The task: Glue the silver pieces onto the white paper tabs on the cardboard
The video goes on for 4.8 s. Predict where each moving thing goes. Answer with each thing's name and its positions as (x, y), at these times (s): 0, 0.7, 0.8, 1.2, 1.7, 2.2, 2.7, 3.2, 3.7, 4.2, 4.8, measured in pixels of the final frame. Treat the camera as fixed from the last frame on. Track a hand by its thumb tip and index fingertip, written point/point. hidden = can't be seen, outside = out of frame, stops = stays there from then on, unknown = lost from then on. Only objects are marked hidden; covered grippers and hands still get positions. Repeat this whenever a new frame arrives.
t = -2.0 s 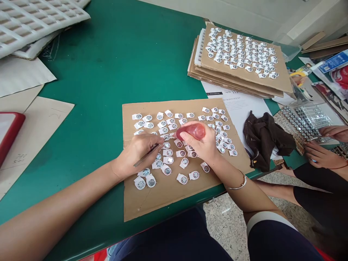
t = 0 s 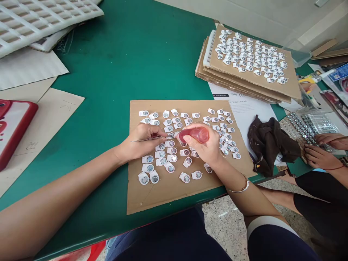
red glue squeeze bottle: (195, 136) (194, 136) (193, 136) (193, 136) (224, 118) (230, 115) (237, 117) (253, 106) (206, 114) (207, 113) (193, 120)
metal tweezers: (150, 139) (150, 139) (150, 139) (151, 139) (149, 135) (134, 91) (134, 91) (131, 108) (152, 145) (155, 150) (160, 163)
cardboard sheet with white tabs: (186, 154) (186, 154) (186, 154) (186, 154) (186, 154) (186, 154) (190, 151) (192, 160) (187, 158) stops
left hand: (166, 140)/(168, 137) (167, 139)/(168, 140) (167, 139)/(168, 140) (167, 139)/(168, 139) (166, 136)/(167, 133) (155, 96)/(149, 97) (155, 96)/(148, 97) (155, 113)/(152, 111) (165, 142)/(168, 139) (164, 144)/(169, 144) (166, 147)/(168, 152)
right hand: (185, 138)/(188, 130) (183, 139)/(187, 130) (183, 139)/(186, 130) (183, 138)/(187, 130) (232, 112)/(221, 112) (251, 106)/(222, 113) (259, 106)/(234, 112) (286, 87)/(245, 98) (206, 107)/(202, 108) (207, 105)/(203, 107) (184, 118)/(188, 116)

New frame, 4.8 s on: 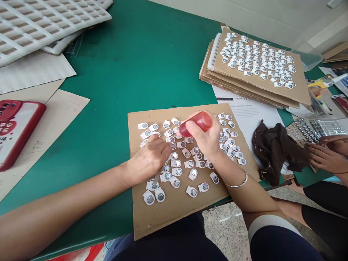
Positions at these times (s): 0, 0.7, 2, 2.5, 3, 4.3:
red glue squeeze bottle: (195, 125) (188, 128) (189, 126) (190, 126) (190, 127) (202, 139)
metal tweezers: (160, 167) (162, 175) (161, 176) (162, 174) (161, 174) (156, 163)
right hand: (187, 123)/(191, 121) (175, 130)/(182, 124) (177, 127)/(184, 123) (177, 127)/(186, 122) (176, 129)/(185, 124) (194, 139)/(198, 133)

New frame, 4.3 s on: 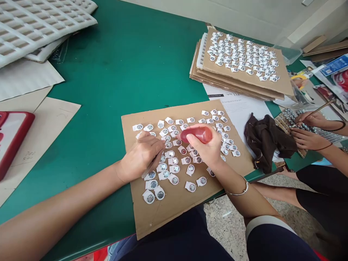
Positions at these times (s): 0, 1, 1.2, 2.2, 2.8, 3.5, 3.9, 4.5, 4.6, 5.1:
red glue squeeze bottle: (196, 135) (191, 136) (191, 137) (191, 139) (191, 140) (190, 141) stops
metal tweezers: (153, 162) (153, 164) (153, 164) (152, 161) (151, 158) (145, 148) stops
left hand: (161, 149)/(166, 152) (159, 149)/(164, 154) (159, 149)/(164, 154) (162, 149)/(163, 154) (161, 149)/(162, 153) (161, 145)/(164, 144) stops
right hand: (188, 136)/(191, 130) (182, 139)/(186, 130) (182, 140)/(186, 131) (181, 143)/(185, 133) (181, 143)/(186, 134) (180, 145)/(184, 134) stops

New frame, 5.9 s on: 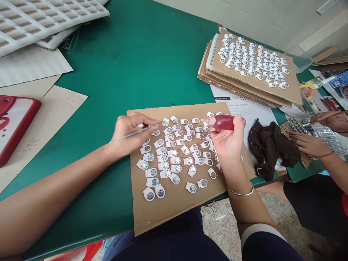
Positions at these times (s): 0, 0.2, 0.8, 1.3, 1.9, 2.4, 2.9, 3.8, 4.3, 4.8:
red glue squeeze bottle: (225, 123) (224, 120) (224, 121) (227, 119) (230, 121) (238, 122) (236, 121) (264, 117) (302, 171) (288, 159)
metal tweezers: (136, 133) (121, 117) (125, 117) (126, 117) (151, 98) (162, 119) (167, 112) (231, 123) (265, 129) (272, 130)
dark brown cloth: (271, 147) (271, 147) (271, 147) (271, 147) (271, 147) (271, 147) (271, 147) (271, 147) (271, 147) (289, 145)
left hand: (158, 129)/(158, 126) (145, 112)/(142, 109) (147, 114)/(143, 112) (148, 113)/(143, 112) (163, 100)/(162, 108) (162, 121)/(171, 123) (171, 121)/(165, 120) unknown
right hand: (237, 115)/(223, 118) (237, 112)/(221, 116) (238, 112)/(218, 118) (242, 114)/(222, 115) (242, 113)/(227, 115) (251, 114)/(232, 117) (249, 114)/(231, 116) (282, 114)/(262, 114) (313, 171)/(306, 168) (295, 158)/(293, 155)

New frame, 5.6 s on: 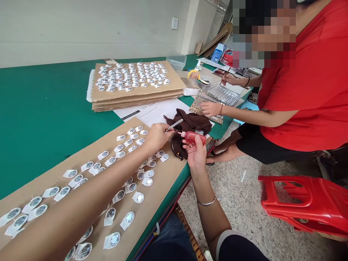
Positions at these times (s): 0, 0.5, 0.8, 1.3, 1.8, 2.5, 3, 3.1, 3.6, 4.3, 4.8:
red glue squeeze bottle: (194, 138) (191, 139) (192, 137) (192, 138) (197, 137) (198, 140) (95, 167) (66, 199) outside outside outside
metal tweezers: (174, 125) (173, 123) (164, 121) (180, 131) (169, 120) (33, 115) hidden hidden hidden outside outside
dark brown cloth: (190, 125) (189, 125) (189, 123) (191, 124) (190, 125) (187, 134) stops
left hand: (173, 132)/(174, 133) (170, 131)/(171, 134) (172, 129)/(170, 132) (173, 133)/(175, 132) (177, 125)/(175, 127) (63, 126)/(71, 123) outside outside outside outside outside
right hand: (197, 136)/(193, 135) (191, 138)/(194, 134) (193, 137)/(194, 134) (193, 137)/(195, 133) (199, 136)/(198, 134) (204, 140)/(197, 138) (109, 149)/(81, 177) (73, 175)/(53, 205) outside outside outside

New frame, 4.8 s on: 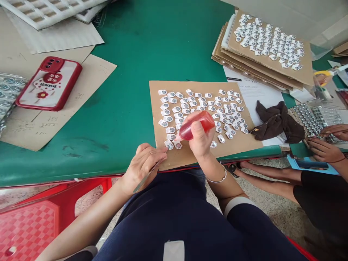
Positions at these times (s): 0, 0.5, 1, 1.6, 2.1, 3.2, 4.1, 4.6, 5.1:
red glue squeeze bottle: (196, 125) (190, 127) (184, 129) (184, 129) (184, 128) (189, 128) (198, 135) (194, 140) (193, 142)
metal tweezers: (148, 174) (159, 182) (163, 184) (163, 184) (162, 184) (149, 156) (156, 125) (153, 125) (153, 124)
left hand: (162, 159)/(167, 155) (163, 164)/(171, 160) (165, 165)/(171, 161) (164, 165)/(171, 160) (163, 164)/(171, 160) (165, 152)/(167, 151) (169, 140)/(168, 141) stops

